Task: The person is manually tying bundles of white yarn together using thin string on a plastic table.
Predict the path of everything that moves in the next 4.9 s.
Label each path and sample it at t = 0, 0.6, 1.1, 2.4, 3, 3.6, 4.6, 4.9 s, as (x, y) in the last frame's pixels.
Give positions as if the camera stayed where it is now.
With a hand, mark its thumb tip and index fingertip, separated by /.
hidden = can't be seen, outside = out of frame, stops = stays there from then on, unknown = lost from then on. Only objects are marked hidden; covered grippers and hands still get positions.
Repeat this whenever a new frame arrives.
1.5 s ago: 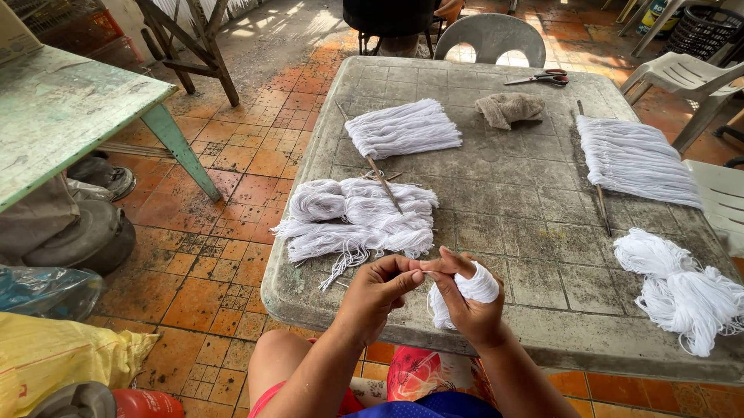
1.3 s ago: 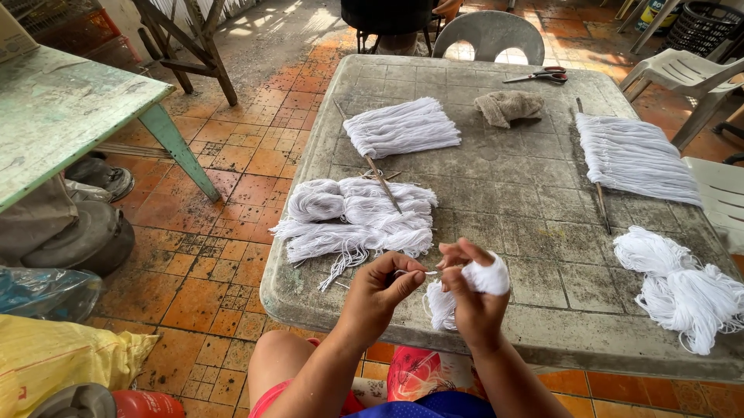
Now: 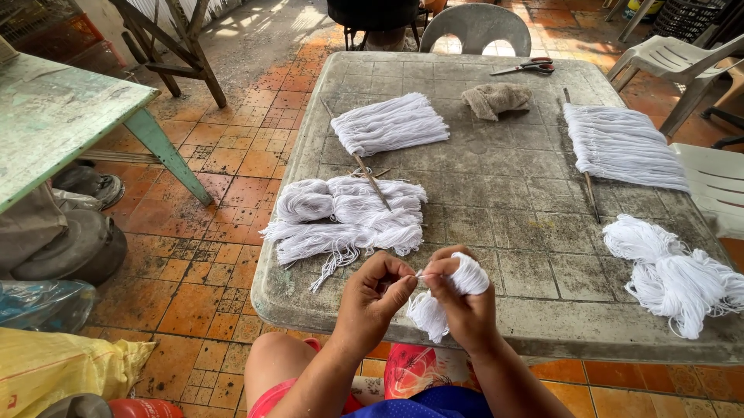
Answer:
bundle of white yarn loops: (453, 290) (514, 293) (513, 271) (488, 277) (504, 309) (517, 310) (518, 307) (497, 287)
left hand: (414, 279)/(408, 283) (409, 255)/(408, 254) (403, 243)/(398, 239) (458, 285)/(464, 267) (321, 262)/(315, 268) (372, 266)/(369, 265) (348, 278)/(347, 276) (340, 261)/(344, 255)
right hand: (431, 275)/(426, 277) (584, 261)/(549, 228) (436, 247)/(436, 243) (455, 283)/(460, 283) (492, 274)/(493, 291) (522, 266)/(519, 272) (538, 255)/(533, 266) (468, 269)/(471, 270)

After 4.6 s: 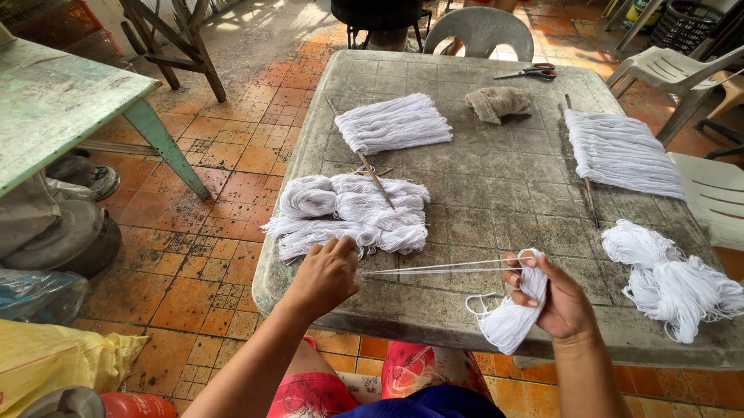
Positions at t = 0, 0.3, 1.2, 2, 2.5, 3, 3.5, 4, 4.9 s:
bundle of white yarn loops: (517, 308) (498, 287) (478, 287) (462, 293) (471, 292) (460, 297) (486, 305) (473, 225) (567, 228)
left hand: (349, 275)/(347, 273) (342, 258)/(346, 252) (438, 279)/(438, 274) (428, 268)/(425, 267) (430, 272)/(427, 274) (438, 277)/(437, 279) (444, 274)/(443, 273) (386, 242)/(386, 233) (387, 238)/(389, 231)
right hand: (539, 257)/(533, 267) (470, 268)/(472, 270) (445, 275)/(445, 276) (444, 275)/(440, 278) (447, 273)/(443, 276) (477, 271)/(470, 273) (503, 285)/(482, 255) (445, 231)/(445, 222) (526, 229)/(528, 229)

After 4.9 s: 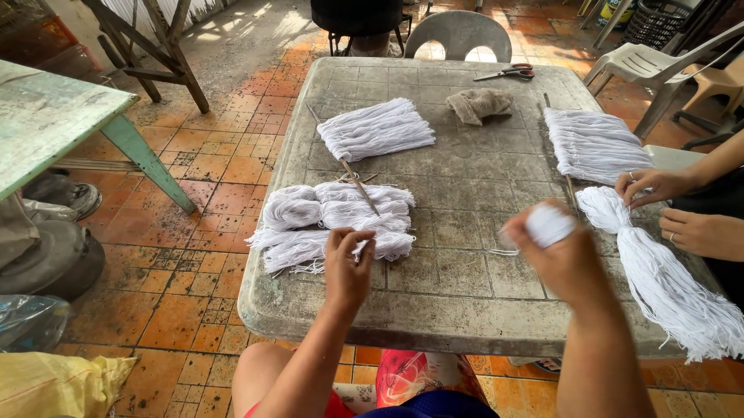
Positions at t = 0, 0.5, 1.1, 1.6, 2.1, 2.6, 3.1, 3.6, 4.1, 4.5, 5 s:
bundle of white yarn loops: (549, 226) (465, 314) (496, 323) (497, 324) (502, 330) (494, 285) (448, 319) (418, 329) (437, 322) (438, 317) (417, 328)
left hand: (374, 243)/(376, 236) (393, 273)/(398, 277) (342, 280)/(342, 278) (362, 282)/(357, 285) (359, 291)/(358, 286) (349, 274)/(355, 274) (414, 297)/(413, 292) (411, 287)/(407, 290) (412, 296)/(409, 295) (410, 289)/(405, 295) (411, 287)/(412, 289)
right hand: (509, 229)/(512, 229) (480, 268)/(476, 273) (504, 270)/(498, 279) (504, 270)/(497, 281) (523, 275)/(521, 281) (457, 284)/(465, 278) (421, 295)/(419, 292) (411, 289)/(413, 287) (421, 286)/(414, 285) (419, 285)/(416, 289) (396, 350)/(393, 336)

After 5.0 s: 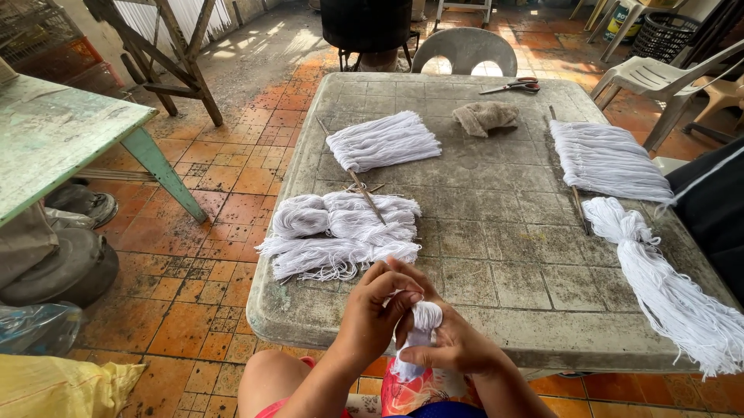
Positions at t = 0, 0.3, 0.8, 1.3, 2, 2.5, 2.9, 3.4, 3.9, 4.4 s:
bundle of white yarn loops: (421, 332) (495, 300) (434, 237) (553, 235) (479, 328) (500, 334) (502, 334) (501, 335) (523, 318) (446, 330)
left hand: (415, 293)/(416, 294) (393, 269)/(394, 274) (379, 267)/(380, 256) (376, 263)/(377, 252) (386, 292)/(390, 300) (358, 296)/(355, 296) (366, 301)/(359, 300) (358, 305)/(352, 304) (339, 293)/(344, 286) (430, 300)/(430, 275)
right hand: (399, 353)/(396, 340) (569, 238)/(567, 219) (412, 244)/(418, 244) (572, 189)/(570, 197) (500, 265)/(498, 276) (507, 273)/(503, 285) (508, 274)/(502, 283) (509, 273)/(501, 282) (530, 264)/(529, 266) (422, 294)/(420, 290)

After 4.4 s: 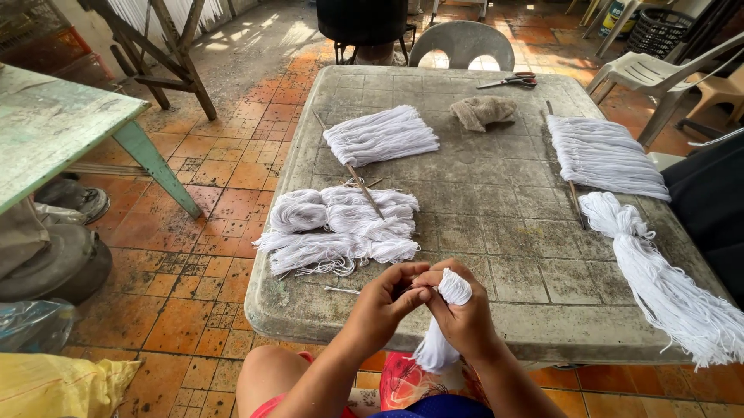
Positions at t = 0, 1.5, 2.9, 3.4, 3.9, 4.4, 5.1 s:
bundle of white yarn loops: (444, 323) (435, 317) (437, 303) (419, 320) (416, 336) (414, 328) (447, 292)
left hand: (429, 293)/(429, 268) (409, 282)/(403, 284) (406, 298)/(407, 292) (396, 259)/(404, 254) (413, 312)/(454, 290) (396, 299)/(429, 274) (324, 162)/(324, 161)
right hand: (421, 287)/(419, 283) (419, 279)/(418, 282) (441, 274)/(426, 242) (409, 308)/(399, 283) (418, 364)/(399, 327) (425, 299)/(402, 270) (474, 261)/(473, 255)

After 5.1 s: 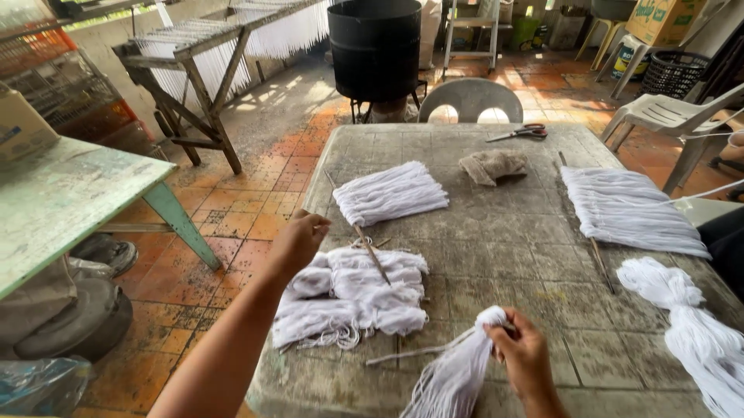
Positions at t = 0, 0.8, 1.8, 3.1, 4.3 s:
bundle of white yarn loops: (459, 366) (500, 346) (470, 364) (488, 340) outside
wooden stick hung with white yarn: (388, 194) (393, 196) (246, 267) outside outside
left hand: (328, 228)/(329, 226) (337, 194)/(340, 188) (163, 233)/(178, 208) outside/(281, 397) unknown
right hand: (487, 330)/(486, 323) (496, 337)/(494, 324) (525, 318)/(523, 318) (525, 302)/(525, 296) (494, 406)/(457, 377)

